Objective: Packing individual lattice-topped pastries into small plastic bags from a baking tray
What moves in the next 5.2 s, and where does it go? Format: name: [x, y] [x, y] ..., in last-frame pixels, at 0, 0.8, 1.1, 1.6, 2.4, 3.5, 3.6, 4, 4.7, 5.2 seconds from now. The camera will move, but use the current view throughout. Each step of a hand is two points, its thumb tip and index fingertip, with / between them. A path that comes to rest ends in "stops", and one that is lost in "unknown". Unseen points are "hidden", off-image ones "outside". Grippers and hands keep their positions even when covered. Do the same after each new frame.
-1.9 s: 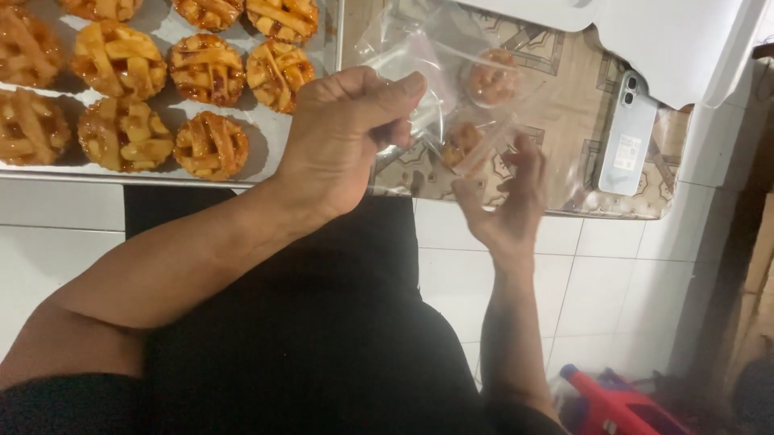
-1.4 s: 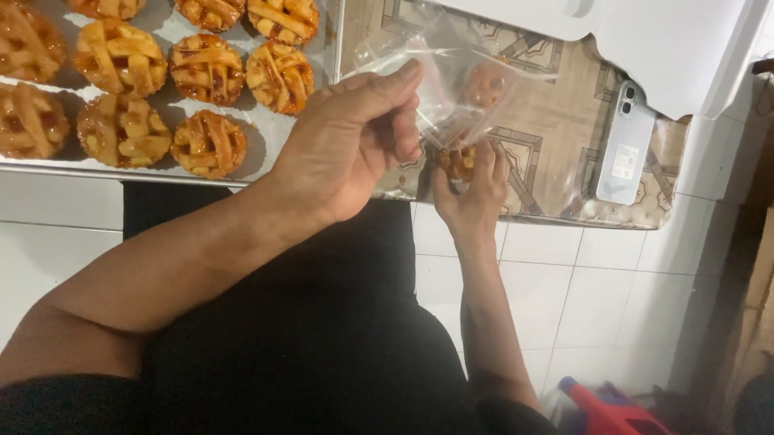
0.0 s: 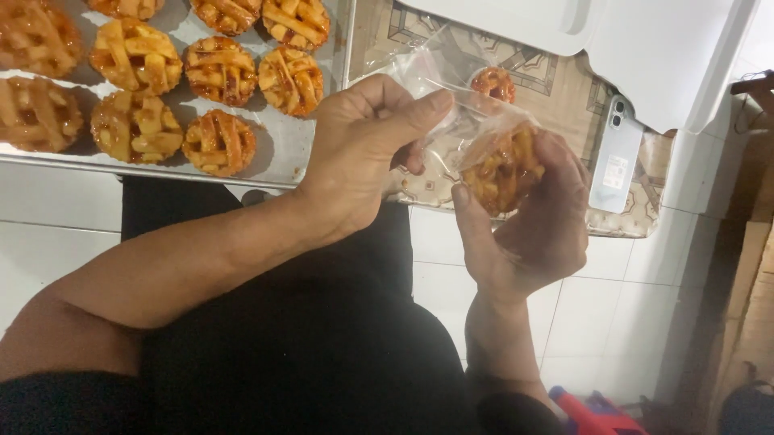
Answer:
lattice-topped pastry in paper liner: [502, 168] [471, 162] [462, 158] [458, 149] [523, 139] [427, 122] [426, 123] [450, 99] [410, 78] [422, 83]
small clear plastic bag: [453, 109] [437, 96] [437, 94] [434, 85] [528, 92] [397, 54] [405, 54] [426, 48] [393, 48] [402, 57]
left hand: [444, 100]/[408, 130] [437, 112]/[431, 115] [449, 128]/[438, 109] [459, 161]/[437, 122] [421, 137]/[447, 93] [438, 50]/[452, 67] [440, 57]/[454, 74] [457, 73]/[499, 67] outside/[433, 26] outside/[441, 21]
right hand: [464, 180]/[548, 149] [436, 175]/[492, 144] [425, 176]/[499, 137] [439, 161]/[491, 123] [503, 164]/[564, 131] [420, 149]/[473, 88] [428, 143]/[477, 96] [443, 132]/[502, 102] [418, 142]/[494, 82] [442, 143]/[518, 67]

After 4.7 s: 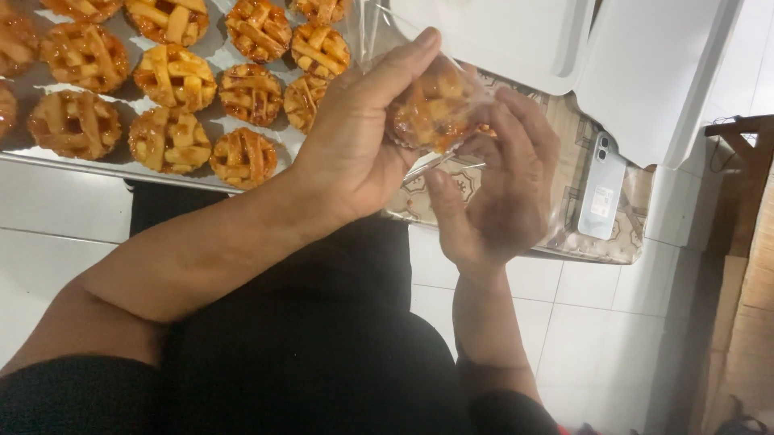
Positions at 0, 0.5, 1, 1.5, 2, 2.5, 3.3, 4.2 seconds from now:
lattice-topped pastry in paper liner: [435, 106] [444, 111] [439, 106] [453, 127] [459, 123] [459, 120] [458, 154] [458, 156]
small clear plastic bag: [421, 82] [427, 89] [422, 84] [446, 97] [455, 98] [458, 101] [451, 131] [440, 146]
left hand: [433, 42]/[456, 67] [435, 41]/[462, 63] [432, 43]/[455, 60] [454, 61]/[473, 78] [463, 75]/[485, 96] [430, 50]/[472, 83] [455, 144]/[470, 111] [346, 118]/[439, 116]
right hand: [435, 161]/[504, 113] [457, 162]/[523, 102] [469, 169]/[520, 95] [434, 158]/[508, 94] [439, 155]/[505, 102] [454, 167]/[510, 98] [463, 205]/[510, 128] [499, 186]/[518, 146]

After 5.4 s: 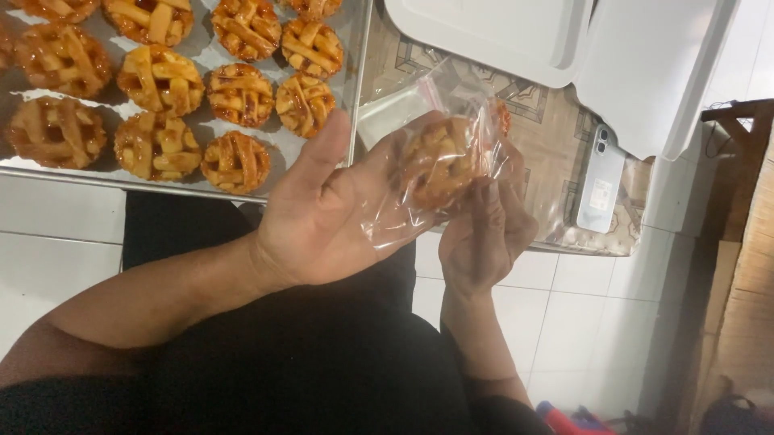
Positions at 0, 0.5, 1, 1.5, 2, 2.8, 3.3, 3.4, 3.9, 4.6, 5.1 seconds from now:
lattice-topped pastry in paper liner: [443, 164] [448, 183] [444, 203] [454, 228] [432, 255] [432, 268] [439, 290] [437, 295] [448, 303] [446, 336] [433, 287]
small clear plastic bag: [433, 173] [429, 186] [432, 209] [443, 235] [421, 268] [425, 281] [428, 304] [427, 307] [440, 312] [441, 345] [422, 292]
left hand: [337, 115]/[461, 125] [365, 119]/[460, 132] [414, 169]/[460, 172] [447, 230]/[479, 181] [428, 218]/[454, 212] [432, 226]/[450, 220] [438, 239]/[458, 245] [439, 237]/[457, 246] [450, 243]/[451, 266] [461, 284]/[467, 292] [389, 259]/[427, 230]
right hand: [488, 181]/[463, 197] [497, 190]/[474, 184] [493, 201]/[486, 193] [500, 215]/[497, 199] [501, 241]/[501, 218] [486, 254]/[486, 245] [492, 261]/[493, 259] [494, 265]/[495, 260] [506, 272]/[506, 268] [527, 338]/[512, 290] [486, 296]/[491, 274]

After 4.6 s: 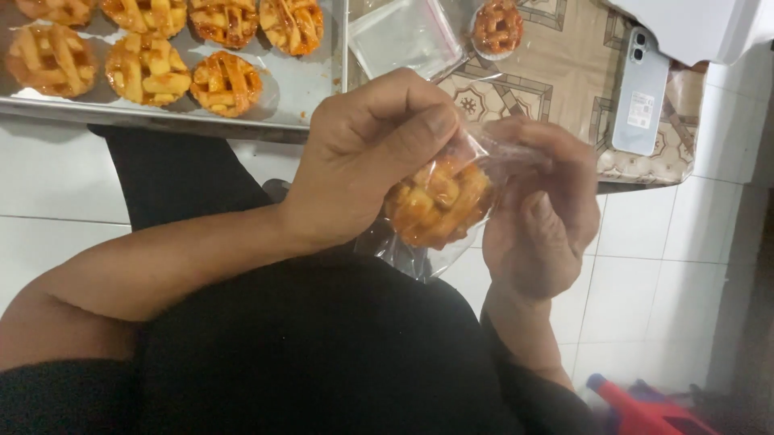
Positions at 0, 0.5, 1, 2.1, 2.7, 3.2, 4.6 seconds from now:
lattice-topped pastry in paper liner: [440, 201] [426, 157] [452, 115] [531, 91] [475, 86] [438, 101] [470, 126]
small clear plastic bag: [435, 211] [414, 166] [445, 114] [526, 95] [472, 91] [437, 101] [462, 126]
left hand: [445, 117]/[458, 142] [355, 88]/[410, 83] [393, 91]/[396, 112] [530, 38]/[545, 64] [475, 22]/[503, 47] [435, 36]/[427, 79] outside/[515, 53]
right hand: [535, 194]/[517, 148] [486, 159]/[488, 127] [511, 135]/[528, 97] [596, 94]/[602, 75] [545, 93]/[541, 62] [493, 84]/[497, 67] [564, 106]/[566, 76]

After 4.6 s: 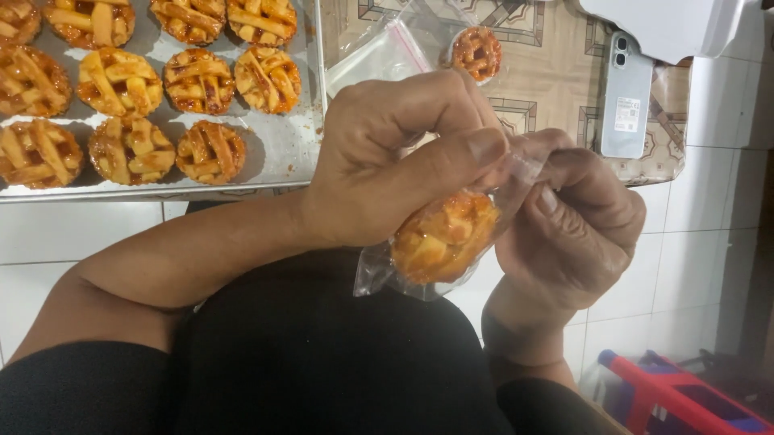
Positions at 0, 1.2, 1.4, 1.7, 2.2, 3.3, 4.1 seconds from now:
lattice-topped pastry in paper liner: [445, 236] [433, 223] [431, 224] [450, 226] [525, 196] [463, 143] [524, 138]
small clear plastic bag: [438, 236] [434, 223] [435, 225] [469, 224] [568, 198] [504, 164] [487, 145]
left hand: [496, 139]/[480, 180] [456, 125]/[458, 162] [461, 133]/[462, 165] [467, 88]/[460, 145] [423, 107]/[445, 133] [434, 80]/[481, 112] [565, 70]/[546, 136]
right hand: [538, 193]/[535, 176] [494, 229]/[518, 159] [489, 225]/[499, 175] [499, 209]/[476, 176] [551, 160]/[520, 171] [565, 201]/[584, 149] [544, 175]/[551, 143]

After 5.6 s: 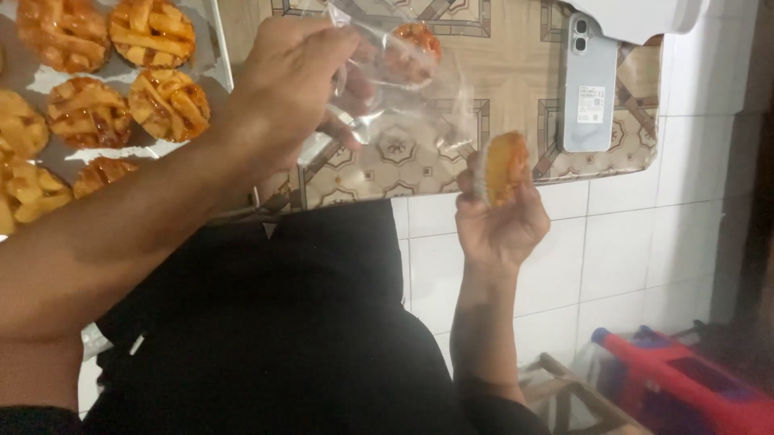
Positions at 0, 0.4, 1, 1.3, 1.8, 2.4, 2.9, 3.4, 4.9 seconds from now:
lattice-topped pastry in paper liner: [503, 169] [552, 196] [434, 184] [434, 186] [428, 189] [511, 216] [449, 223] [412, 218] [420, 202]
small clear plastic bag: [393, 91] [370, 94] [331, 100] stops
right hand: [518, 182]/[513, 152] [565, 210]/[566, 170] [484, 197]/[488, 135] [419, 223]/[488, 128] [427, 213]/[469, 140] [543, 270]/[557, 135] [543, 283]/[551, 187] [475, 241]/[473, 146] [394, 225]/[459, 167]

